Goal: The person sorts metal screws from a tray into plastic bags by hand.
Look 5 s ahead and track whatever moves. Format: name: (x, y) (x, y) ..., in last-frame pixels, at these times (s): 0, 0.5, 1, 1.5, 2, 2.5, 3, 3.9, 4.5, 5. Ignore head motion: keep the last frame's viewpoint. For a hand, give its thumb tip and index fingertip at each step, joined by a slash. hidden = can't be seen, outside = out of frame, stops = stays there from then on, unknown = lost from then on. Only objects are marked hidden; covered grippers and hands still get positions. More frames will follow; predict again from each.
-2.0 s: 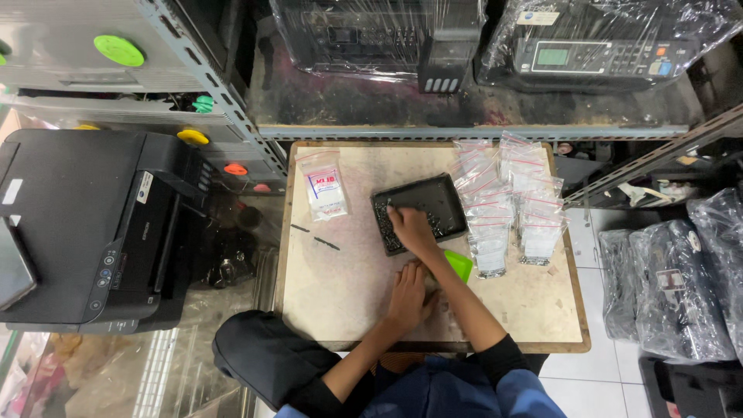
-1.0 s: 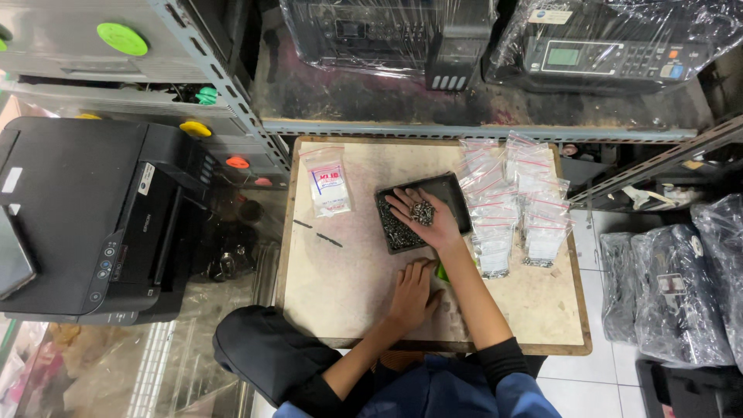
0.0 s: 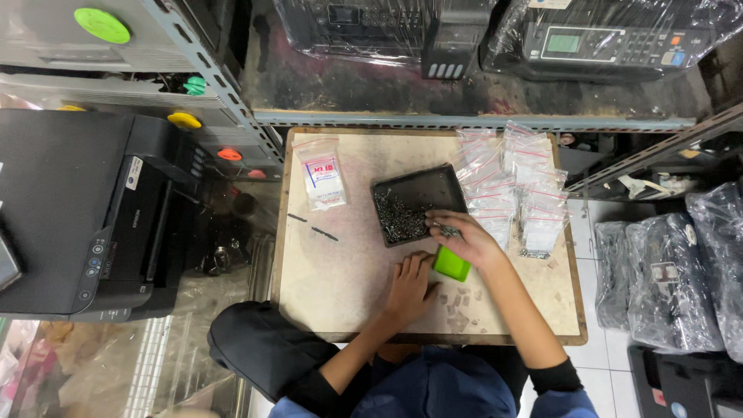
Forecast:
handful of metal screws: (448, 230) (477, 252) hidden hidden hidden hidden hidden hidden hidden (476, 263)
right hand: (438, 218)/(429, 213) (458, 241)/(464, 262) (464, 245)/(479, 265) (463, 246)/(479, 265) (461, 247)/(478, 265) (463, 246)/(478, 266) (466, 245)/(477, 269) (462, 252)/(483, 280) (464, 243)/(481, 272) (465, 248)/(462, 256)

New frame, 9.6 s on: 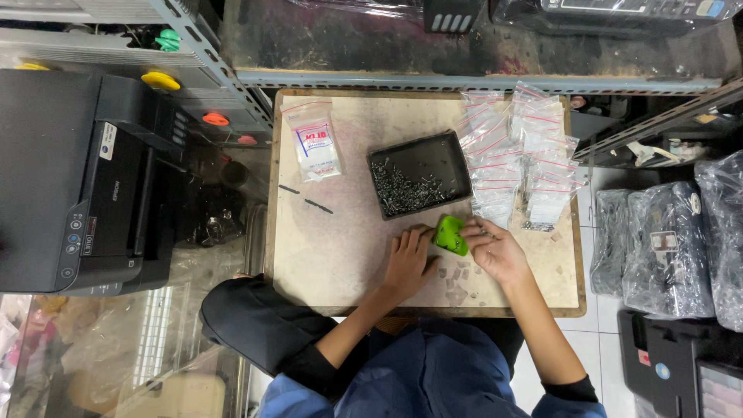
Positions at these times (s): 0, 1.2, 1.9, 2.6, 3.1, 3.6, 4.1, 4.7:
handful of metal screws: (484, 242) (503, 247) (510, 250) (514, 255) (506, 258) (514, 255) (513, 255) (508, 253)
left hand: (441, 257)/(432, 235) (441, 258)/(434, 232) (454, 259)/(456, 219) (458, 263)/(442, 219) (448, 255)/(449, 219) (453, 256)/(444, 216) (448, 256)/(448, 217) (453, 263)/(447, 221)
right hand: (479, 219)/(475, 221) (495, 226)/(495, 242) (503, 229)/(498, 237) (506, 235)/(499, 243) (497, 236)/(494, 247) (505, 233)/(504, 248) (506, 233)/(504, 248) (508, 236)/(497, 230)

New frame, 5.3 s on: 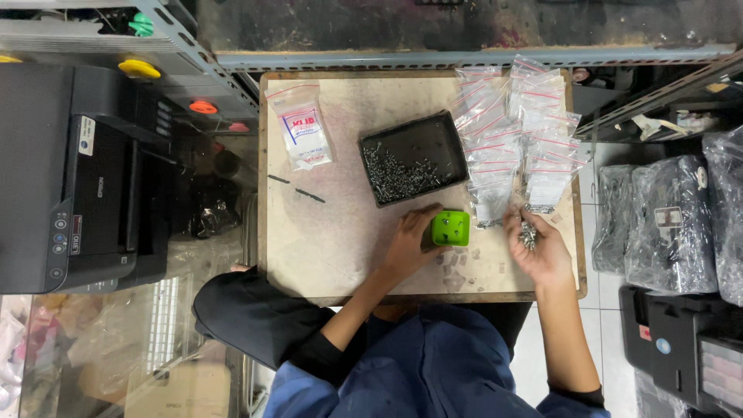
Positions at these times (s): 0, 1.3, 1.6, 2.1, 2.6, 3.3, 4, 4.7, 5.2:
handful of metal screws: (527, 235) (514, 243) (515, 243) (515, 243) (517, 240) (488, 240) (481, 235) (487, 239) (489, 234)
right hand: (525, 214)/(514, 207) (511, 215)/(519, 226) (511, 217)/(519, 229) (511, 218)/(519, 229) (510, 220)/(517, 232) (475, 222)/(471, 229) (468, 227)/(459, 226) (473, 232)/(465, 232) (470, 234)/(469, 247)

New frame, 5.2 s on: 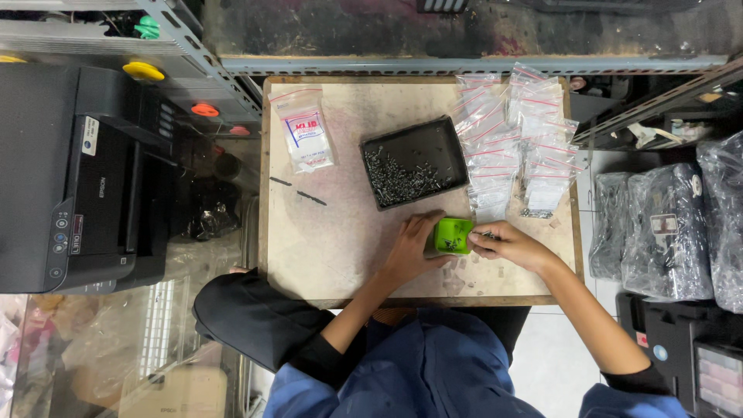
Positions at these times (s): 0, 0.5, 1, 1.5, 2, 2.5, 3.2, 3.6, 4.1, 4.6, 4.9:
handful of metal screws: (489, 237) (487, 250) (485, 249) (483, 250) (480, 250) (483, 243) (494, 244) (496, 245) (492, 240) (489, 242) (488, 245)
right hand: (470, 237)/(468, 250) (469, 239)/(472, 253) (463, 235)/(482, 254) (461, 234)/(481, 256) (464, 225)/(478, 252) (466, 233)/(463, 237) (475, 234)/(461, 237) (475, 234)/(471, 244) (479, 226)/(465, 234) (473, 227)/(460, 239) (470, 228)/(461, 241)

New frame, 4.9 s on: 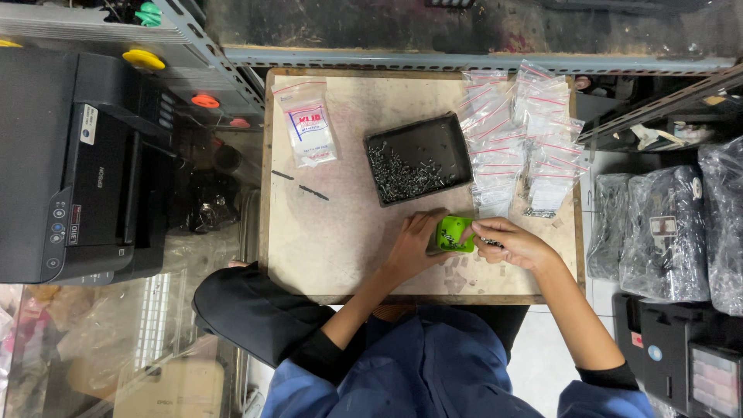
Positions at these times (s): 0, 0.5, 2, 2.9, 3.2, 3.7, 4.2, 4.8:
right hand: (474, 226)/(464, 238) (473, 221)/(474, 238) (478, 225)/(465, 227) (485, 237)/(478, 229) (482, 237)/(477, 227) (482, 233)/(473, 224) stops

